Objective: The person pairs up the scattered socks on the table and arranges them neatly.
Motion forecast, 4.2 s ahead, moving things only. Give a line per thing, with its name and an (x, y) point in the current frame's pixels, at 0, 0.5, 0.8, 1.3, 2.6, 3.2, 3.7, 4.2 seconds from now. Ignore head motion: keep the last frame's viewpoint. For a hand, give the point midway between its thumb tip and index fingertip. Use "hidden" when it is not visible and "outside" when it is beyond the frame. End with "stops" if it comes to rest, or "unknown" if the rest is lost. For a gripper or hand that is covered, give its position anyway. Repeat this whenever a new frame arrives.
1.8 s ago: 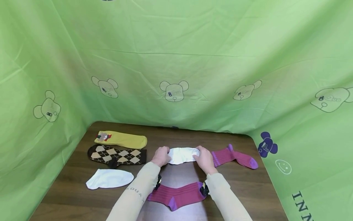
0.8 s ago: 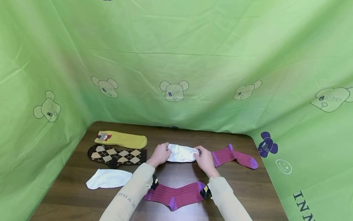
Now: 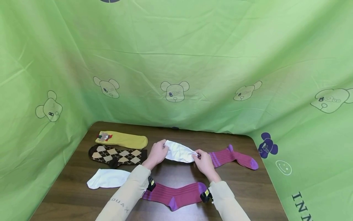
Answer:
white ankle sock: (179, 152) (178, 153) (176, 153) (172, 154) (164, 153) (158, 155) (151, 158) (145, 158)
left hand: (169, 148) (165, 150) (162, 151) (157, 150) (154, 146) (148, 148) (140, 150) (133, 151)
right hand: (197, 156) (198, 155) (197, 156) (194, 159) (186, 156) (181, 158) (175, 160) (169, 160)

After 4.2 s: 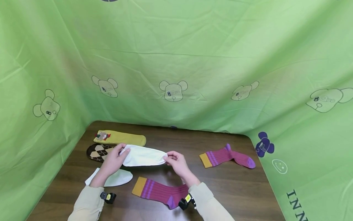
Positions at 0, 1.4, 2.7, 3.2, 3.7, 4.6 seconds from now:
white ankle sock: (143, 157) (116, 156) (107, 176) stops
left hand: (131, 150) (102, 149) unknown
right hand: (167, 159) (143, 158) (129, 180) (128, 181) (132, 175) (151, 153)

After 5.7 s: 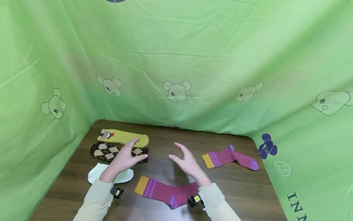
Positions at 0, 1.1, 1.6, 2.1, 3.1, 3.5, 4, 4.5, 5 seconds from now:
magenta sock with orange cuff: (173, 195) (173, 195) (173, 195) (174, 194) (175, 186) (175, 183) (173, 178) (168, 174) (165, 172)
left hand: (145, 147) (158, 173) (156, 185) (155, 186) (151, 178) (149, 173) (144, 164) (139, 161) (134, 160)
right hand: (176, 150) (193, 161) (195, 177) (199, 186) (203, 183) (202, 183) (202, 180) (203, 177) (202, 174)

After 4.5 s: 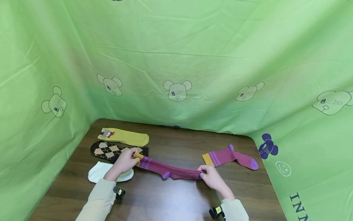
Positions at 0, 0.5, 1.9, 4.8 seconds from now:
magenta sock with orange cuff: (168, 171) (166, 169) (152, 166) (108, 196)
left hand: (139, 160) (135, 158) (122, 152) unknown
right hand: (203, 176) (202, 174) (185, 170) (147, 197)

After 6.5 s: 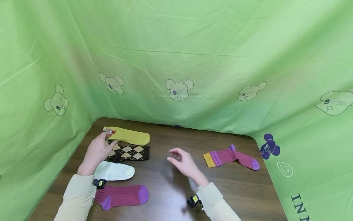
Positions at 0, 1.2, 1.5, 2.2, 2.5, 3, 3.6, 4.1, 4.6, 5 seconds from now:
magenta sock with orange cuff: (232, 155) (232, 155) (232, 155) (232, 155) (229, 154) (223, 155) (211, 157) (209, 160) (207, 158) (204, 156)
left hand: (115, 137) (165, 143) (178, 148) (198, 158) (206, 162) (207, 167) (195, 164) (191, 164) (189, 158) (185, 153)
right hand: (172, 156) (217, 140) (232, 141) (250, 156) (247, 158) (239, 159) (230, 161) (234, 163) (234, 160) (234, 159)

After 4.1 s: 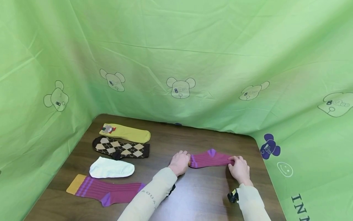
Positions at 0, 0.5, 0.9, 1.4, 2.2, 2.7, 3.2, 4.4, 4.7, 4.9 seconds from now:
magenta sock with orange cuff: (211, 159) (209, 157) (206, 155) (205, 153) (200, 150) (195, 150) (191, 150) (179, 153) (173, 155) (170, 155)
left hand: (191, 163) (189, 156) (185, 152) (182, 146) (174, 137) (172, 136) (168, 133) (149, 133) (145, 134) (143, 133)
right hand: (234, 163) (234, 160) (234, 159) (233, 154) (229, 153) (225, 153) (221, 153) (212, 158) (206, 158) (202, 159)

